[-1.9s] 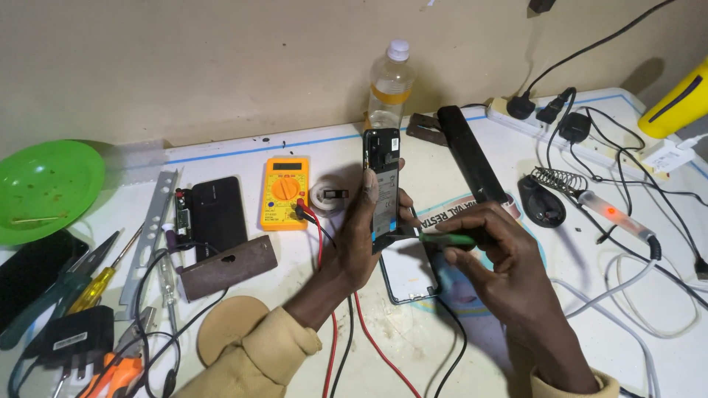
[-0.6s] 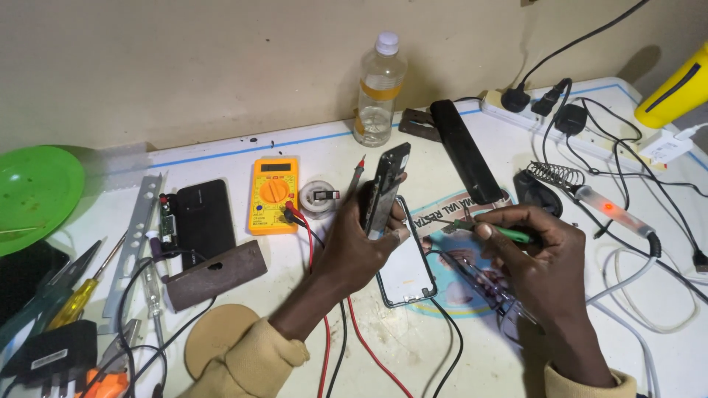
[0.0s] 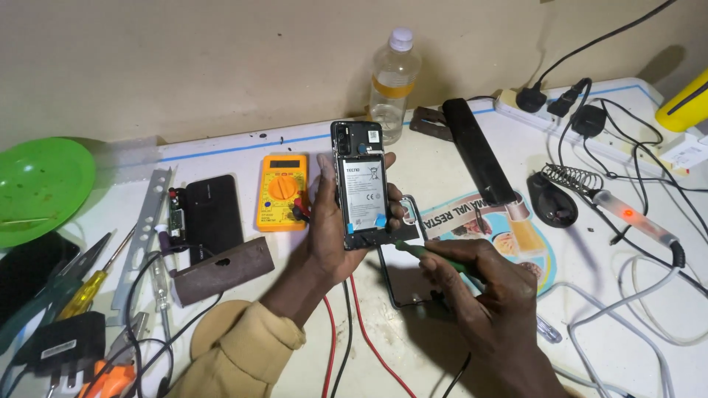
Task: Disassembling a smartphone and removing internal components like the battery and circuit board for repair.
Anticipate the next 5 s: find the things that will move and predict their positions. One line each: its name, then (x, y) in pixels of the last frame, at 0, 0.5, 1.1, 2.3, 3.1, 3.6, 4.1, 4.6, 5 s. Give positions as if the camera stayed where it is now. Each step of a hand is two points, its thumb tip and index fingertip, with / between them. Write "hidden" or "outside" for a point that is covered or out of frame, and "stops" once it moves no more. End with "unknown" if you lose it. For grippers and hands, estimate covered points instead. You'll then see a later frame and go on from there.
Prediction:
opened smartphone with exposed battery: (362, 185) (361, 184) (379, 187) (378, 188) (372, 190) (392, 192) (421, 181) (373, 194) (359, 191)
green-handled screwdriver: (424, 254) (414, 255) (429, 250) (430, 245) (463, 239) (454, 287) (456, 297) (442, 287) (437, 274)
left hand: (321, 162)/(391, 157) (322, 160)/(390, 157) (354, 165)/(402, 157) (353, 166)/(400, 155) (348, 166)/(398, 157) (370, 177)/(404, 158) (406, 190)/(421, 195) (356, 170)/(389, 164) (337, 165)/(377, 160)
right hand: (432, 261)/(434, 245) (417, 263)/(418, 248) (430, 260)/(431, 250) (443, 250)/(440, 238) (466, 246)/(471, 231) (399, 261)/(435, 279) (400, 274)/(442, 286) (447, 273)/(443, 273) (428, 256)/(442, 267)

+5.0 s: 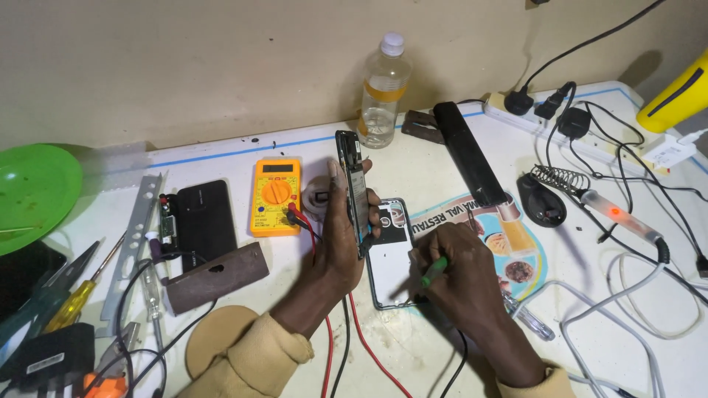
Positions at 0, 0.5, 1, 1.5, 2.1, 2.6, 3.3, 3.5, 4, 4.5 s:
opened smartphone with exposed battery: (353, 193) (352, 192) (368, 189) (375, 179) (377, 176) (378, 176) (388, 176) (386, 176) (381, 175) (379, 173)
green-handled screwdriver: (431, 274) (459, 264) (428, 244) (452, 222) (409, 252) (407, 250) (437, 244) (440, 242) stops
phone back cover with white inside: (391, 255) (385, 258) (401, 244) (406, 229) stops
left hand: (331, 168)/(370, 162) (322, 166)/(370, 166) (323, 161)/(398, 157) (348, 162)/(394, 163) (343, 157)/(398, 161) (346, 157)/(398, 164) (374, 171)/(390, 147) (375, 174)/(387, 146) (376, 175)/(377, 140) (374, 175)/(376, 142)
right hand: (422, 257)/(436, 267) (442, 240)/(462, 254) (419, 229)/(439, 239) (456, 240)/(436, 207) (417, 263)/(410, 242) (417, 263)/(407, 241) (448, 242)/(441, 235) (432, 250)/(445, 235) (444, 253)/(455, 230) (444, 255)/(453, 232)

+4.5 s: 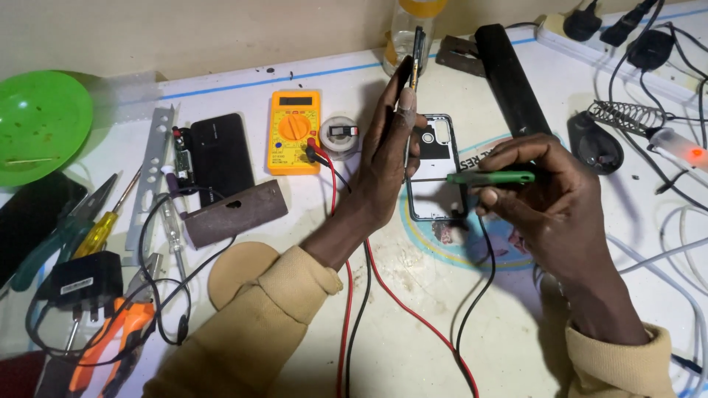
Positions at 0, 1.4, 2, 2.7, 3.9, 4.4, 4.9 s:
opened smartphone with exposed battery: (413, 99) (400, 108) (412, 124) (400, 113) (418, 113) stops
green-handled screwdriver: (478, 178) (508, 164) (539, 154) (471, 192) (480, 183) stops
left hand: (408, 98)/(409, 63) (377, 90)/(427, 104) (393, 102)/(442, 117) (361, 86)/(430, 88) (395, 90)/(439, 100) (390, 89)/(441, 99) (387, 92)/(440, 102)
right hand: (481, 196)/(495, 170) (508, 171)/(522, 157) (523, 162)/(540, 149) (467, 193)/(473, 184) (475, 191)/(473, 185) (488, 185)/(480, 174) (484, 191)/(493, 176)

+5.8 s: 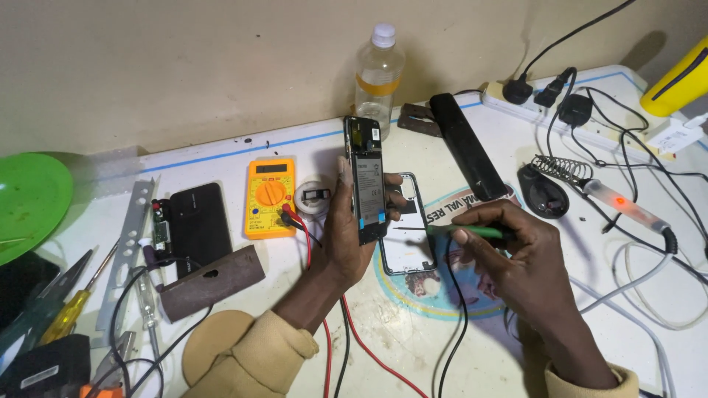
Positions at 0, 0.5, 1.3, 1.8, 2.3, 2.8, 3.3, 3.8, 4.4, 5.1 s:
opened smartphone with exposed battery: (366, 180) (380, 188) (390, 190) (374, 186) (372, 184) (359, 176) (358, 175) (362, 177) (371, 177) (371, 179)
green-handled screwdriver: (456, 230) (430, 272) (385, 314) (416, 261) (443, 228) (476, 206) (422, 245) (420, 247) (427, 239) (431, 238)
left hand: (340, 163)/(386, 164) (350, 166)/(415, 188) (361, 166)/(407, 183) (353, 170)/(396, 178) (350, 169)/(401, 176) (323, 162)/(384, 154) (319, 160)/(381, 145) (324, 160)/(386, 153) (346, 164)/(391, 157) (343, 161)/(389, 157)
right hand: (456, 235)/(459, 226) (402, 256)/(431, 267) (396, 248)/(408, 270) (406, 257)/(427, 252) (418, 230)/(440, 241) (470, 217)/(497, 203) (429, 249)/(428, 240) (421, 255)/(419, 242) (416, 252)/(422, 221) (436, 247)/(429, 231)

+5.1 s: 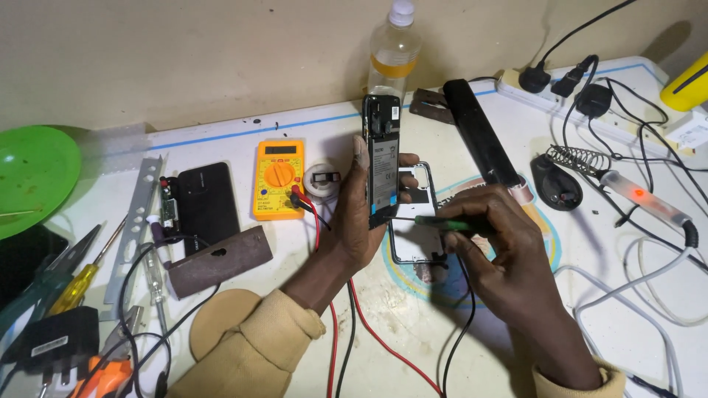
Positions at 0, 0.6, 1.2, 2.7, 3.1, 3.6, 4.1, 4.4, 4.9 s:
opened smartphone with exposed battery: (383, 161) (382, 163) (377, 165) (377, 165) (380, 166) (383, 167) (393, 138) stops
green-handled screwdriver: (442, 223) (445, 225) (503, 205) (463, 221) (455, 219) (462, 221) (461, 184) (463, 185) (470, 184)
left hand: (355, 142)/(402, 140) (356, 145)/(404, 141) (340, 143)/(408, 140) (342, 142)/(406, 138) (351, 146)/(404, 138) (354, 149)/(406, 139) (374, 123)/(409, 120) (369, 123)/(409, 115) (360, 123)/(411, 112)
right hand: (447, 233)/(440, 216) (440, 231)/(448, 214) (494, 204)/(496, 198) (461, 220)/(465, 216) (441, 230)/(456, 207) (464, 213)/(457, 221) (465, 191)/(463, 173) (468, 195)/(469, 173) (460, 195)/(473, 173)

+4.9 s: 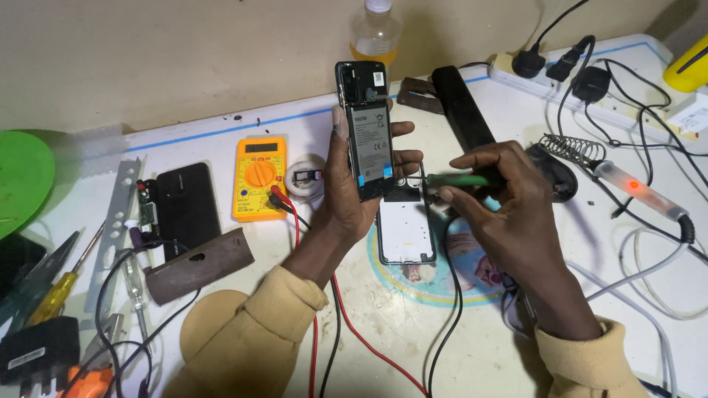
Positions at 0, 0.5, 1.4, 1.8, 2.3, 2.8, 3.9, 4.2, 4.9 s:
opened smartphone with exposed battery: (367, 130) (361, 130) (365, 147) (355, 140) (355, 140) (357, 141) (371, 141) stops
green-handled screwdriver: (452, 179) (465, 181) (476, 188) (449, 201) (447, 200) (446, 201) (453, 195) (447, 200) (453, 198)
left hand: (334, 117)/(391, 103) (328, 115)/(387, 102) (329, 121)/(397, 122) (314, 119)/(382, 111) (315, 118)/(383, 108) (318, 118)/(383, 109) (340, 121)/(399, 127) (339, 121)/(399, 130) (337, 122)/(396, 132)
right hand: (442, 191)/(456, 168) (458, 187)/(467, 177) (473, 187)/(483, 180) (446, 197)/(450, 201) (447, 199)/(451, 201) (442, 199)/(446, 200) (460, 189)/(451, 201) (454, 196)/(448, 197) (449, 216)/(456, 190)

